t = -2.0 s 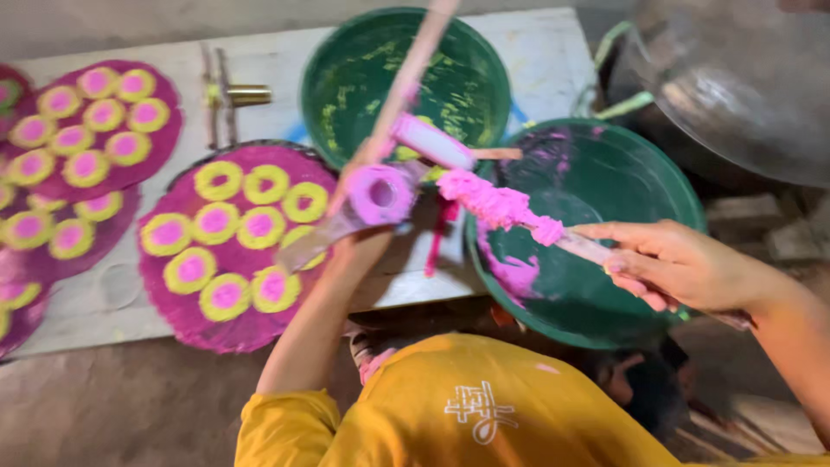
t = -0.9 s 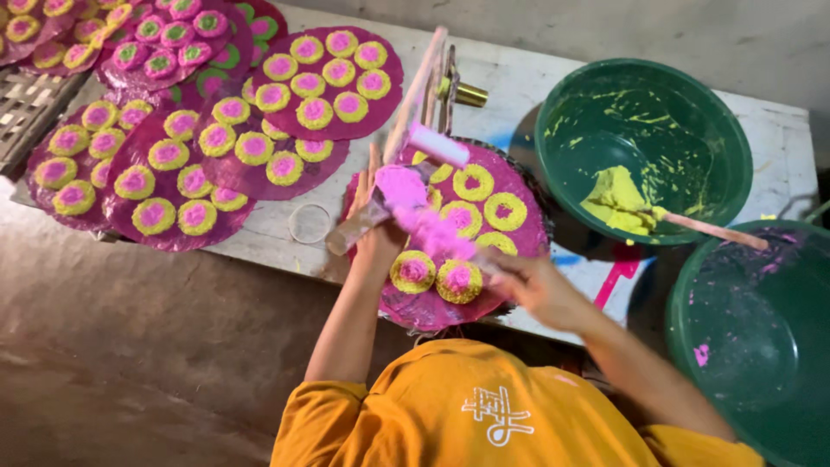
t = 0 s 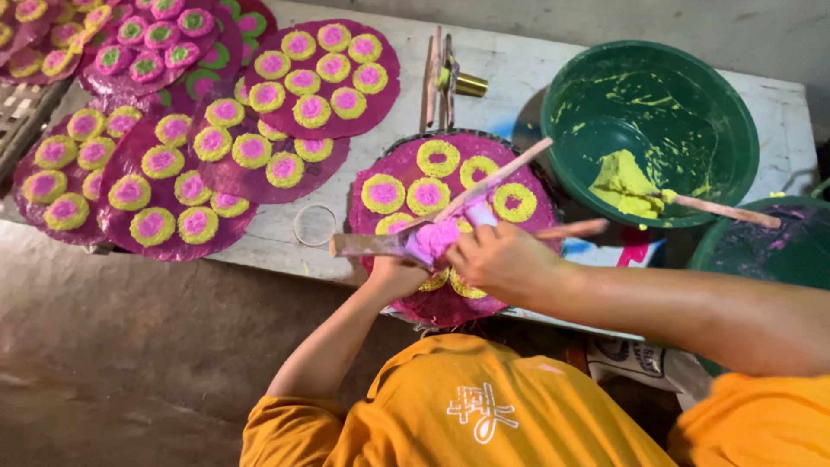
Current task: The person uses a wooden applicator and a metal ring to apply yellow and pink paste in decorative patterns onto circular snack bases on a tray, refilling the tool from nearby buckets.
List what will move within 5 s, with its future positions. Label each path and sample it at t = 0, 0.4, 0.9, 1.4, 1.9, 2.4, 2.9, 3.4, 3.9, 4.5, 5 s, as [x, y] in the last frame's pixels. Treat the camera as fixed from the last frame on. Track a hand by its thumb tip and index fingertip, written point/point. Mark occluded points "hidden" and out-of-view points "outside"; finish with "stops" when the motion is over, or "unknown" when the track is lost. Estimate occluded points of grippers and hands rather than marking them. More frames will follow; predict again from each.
wooden press with brass nozzle, pink-stained: [428, 241] [416, 223] [413, 223] [404, 191] [427, 167] [455, 202] [471, 174] [541, 271] [498, 314] [546, 251] [544, 228]
wooden spatula for pink paste: [538, 235] [527, 214] [537, 227] [456, 202] [484, 225] [639, 174] [607, 235] [753, 388] stops
left hand: [438, 244]/[435, 218] [433, 231]/[424, 192] [437, 238]/[413, 179] [412, 186]/[393, 155] [442, 165]/[402, 117] [440, 240]/[455, 224] [479, 214]/[480, 192] [509, 313]/[533, 312] [506, 343]/[511, 320] [427, 219]/[476, 141] [440, 187]/[459, 188]
right hand: [476, 255]/[465, 240] [468, 238]/[463, 228] [455, 238]/[457, 228] [471, 233]/[459, 194] [494, 236]/[491, 216] [644, 198]/[636, 169] [609, 264]/[611, 244] [693, 298]/[730, 233] [557, 361]/[567, 343] [619, 240]/[557, 274] [591, 244]/[594, 284]

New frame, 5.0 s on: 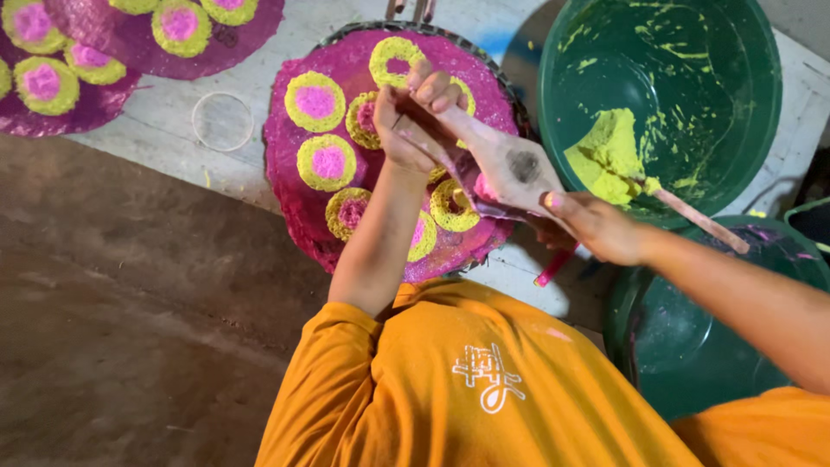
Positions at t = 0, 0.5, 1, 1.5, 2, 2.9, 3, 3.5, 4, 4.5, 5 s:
wooden press with brass nozzle, pink-stained: [503, 169] [503, 164] [533, 133] [534, 125] [586, 121] [644, 175] [643, 174] [606, 161] [596, 162] [684, 132] [500, 75]
left hand: [384, 85]/[409, 93] [393, 74]/[416, 80] [431, 31]/[446, 36] [433, 24]/[454, 30] [481, 164]/[481, 112] [558, 226]/[557, 210] [558, 227]/[545, 212] [529, 229]/[525, 220] [530, 228]/[525, 208] [528, 230]/[538, 210] outside
right hand: [549, 198]/[537, 236] [550, 193]/[534, 225] [579, 162]/[561, 193] [582, 155]/[567, 193] [637, 156]/[572, 171] [672, 211]/[586, 245] [671, 209]/[585, 242] [635, 194]/[563, 253] [619, 199]/[557, 255] [725, 187]/[596, 214] [556, 86]/[528, 140]

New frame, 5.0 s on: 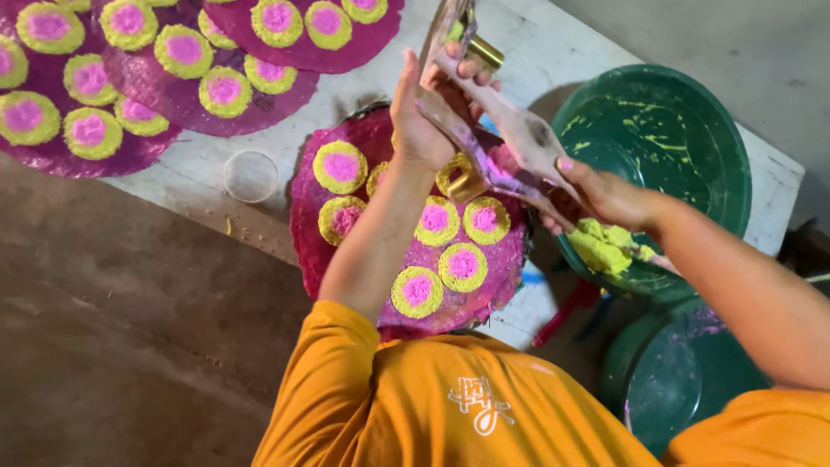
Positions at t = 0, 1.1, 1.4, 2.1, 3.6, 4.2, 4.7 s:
wooden press with brass nozzle, pink-stained: [516, 149] [469, 99] [444, 110] [524, 127] [580, 312] [582, 321] [582, 321]
thin metal ring: [250, 175] [250, 175] [250, 175] [277, 131] [533, 110] [515, 112] [515, 112]
round magenta sheet with yellow and pink snacks: [409, 221] [409, 221] [409, 221] [409, 221] [409, 221] [409, 221] [437, 220]
left hand: [401, 56]/[455, 56] [357, 15]/[380, 16] [342, 34]/[363, 42] [299, 123]/[297, 105] [541, 100]/[541, 96] [322, 216]/[309, 196] [335, 204]/[322, 194]
right hand: [562, 164]/[532, 205] [514, 112]/[508, 159] [479, 125]/[491, 157] [548, 236]/[503, 194] [572, 352]/[592, 341] [532, 259]/[545, 250] [520, 236]/[533, 233]

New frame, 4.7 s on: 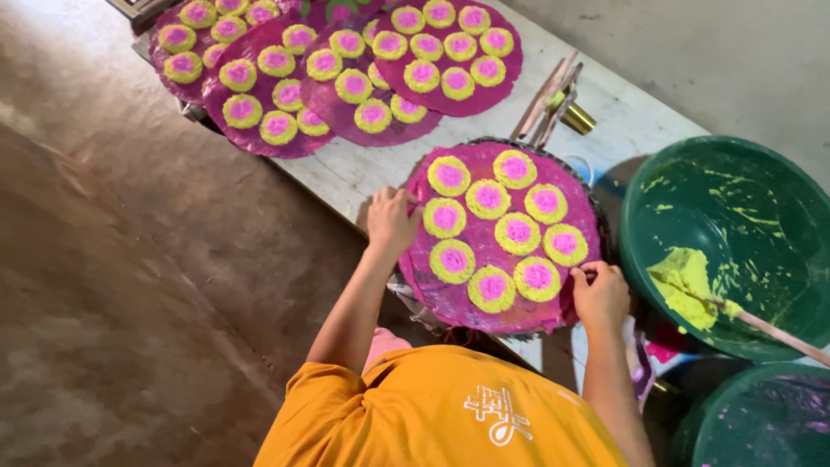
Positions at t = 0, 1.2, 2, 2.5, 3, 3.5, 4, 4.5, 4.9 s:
wooden press with brass nozzle, yellow-stained: [550, 101] [550, 101] [550, 101] [550, 101] [550, 101] [550, 101] [550, 101] [571, 83] [569, 86]
round magenta sheet with yellow and pink snacks: [501, 237] [497, 226] [496, 201] [378, 115] [362, 129] [361, 128] [362, 127] [358, 115] [358, 115]
left hand: [420, 207]/[412, 199] [429, 211]/[441, 186] [429, 191]/[446, 158] [314, 107]/[321, 70] [301, 147]/[300, 119] [305, 149]/[303, 121] [305, 150]/[305, 120] [293, 167]/[290, 145] [346, 204]/[350, 184]
right hand: [575, 268]/[588, 269] [591, 272]/[604, 273] [596, 227]/[597, 228] [489, 122]/[495, 116] [458, 149]/[463, 147] [460, 146]/[463, 144] [466, 150]/[469, 148] [520, 119]/[550, 101] [541, 125]/[599, 111]

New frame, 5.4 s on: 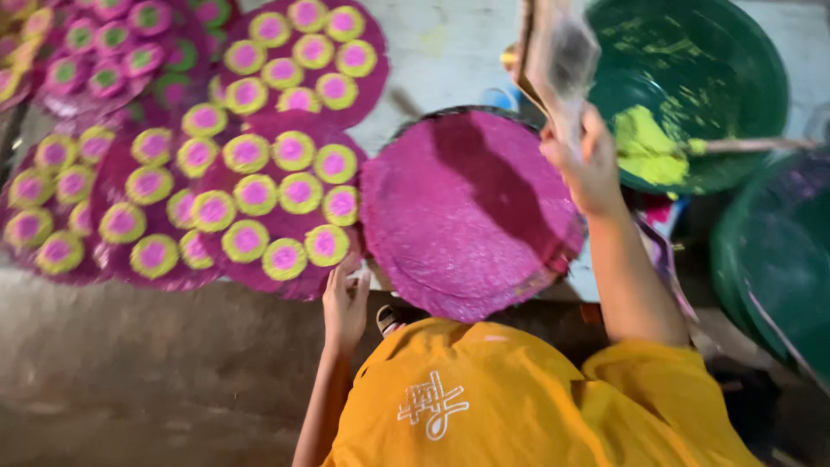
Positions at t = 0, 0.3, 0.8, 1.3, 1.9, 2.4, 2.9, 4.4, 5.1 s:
wooden press with brass nozzle, yellow-stained: [558, 58] [747, 233] [628, 306] [646, 305] [673, 260] [445, 220] [384, 220] [449, 187] [555, 240]
thin metal ring: [499, 100] [499, 100] [499, 100] [496, 119] [434, 191] [414, 247] [414, 247] [419, 241] [433, 191]
left hand: [366, 274]/[355, 254] [392, 247]/[370, 239] [410, 175]/[386, 158] [497, 113]/[487, 111] [410, 191]/[404, 174] [400, 210]/[384, 186] [327, 181]/[346, 192] [421, 246]/[379, 196] [456, 227]/[433, 146]
right hand: [550, 151]/[556, 123] [658, 302]/[704, 273] [580, 325]/[621, 302] [627, 305]/[671, 276] [605, 282]/[636, 243] [517, 268]/[491, 238] [458, 212]/[499, 246] [526, 204]/[519, 217] [567, 298]/[558, 302]

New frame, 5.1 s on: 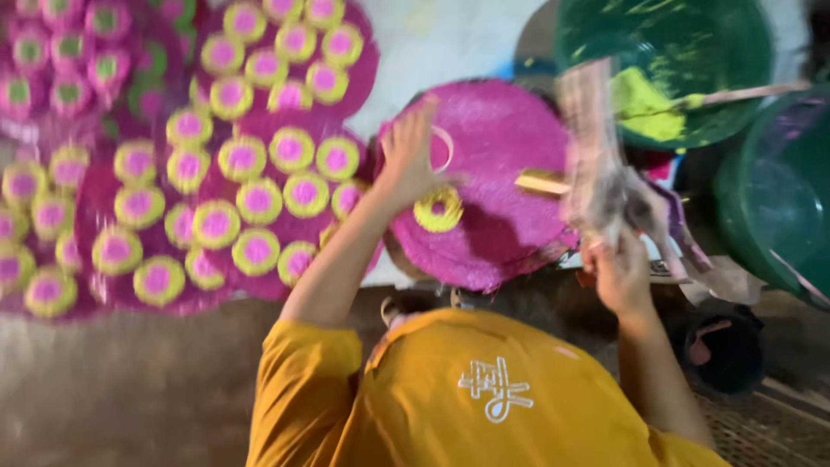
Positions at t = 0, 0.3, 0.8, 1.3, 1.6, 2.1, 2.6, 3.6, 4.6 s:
wooden press with brass nozzle, yellow-stained: [591, 169] [467, 311] [523, 372] [676, 173] [606, 109] [587, 92] [572, 101] [656, 86] [550, 153]
wooden spatula for yellow paste: [720, 97] [720, 97] [720, 97] [720, 97] [720, 97] [701, 38] [706, 68] [829, 18] outside
left hand: [466, 181]/[431, 97] [483, 329]/[506, 321] [472, 356]/[494, 337] [636, 214]/[652, 188] [621, 142]/[620, 139] [612, 106]/[610, 79] [602, 105]/[563, 83] [683, 93]/[670, 35] [596, 139]/[569, 132]
right hand: [597, 231]/[583, 238] [533, 349]/[554, 297] [631, 403]/[614, 376] outside [748, 35]/outside [731, 37]/[723, 40] [692, 84]/[695, 85] [750, 68]/[742, 59] [819, 96]/[797, 85]

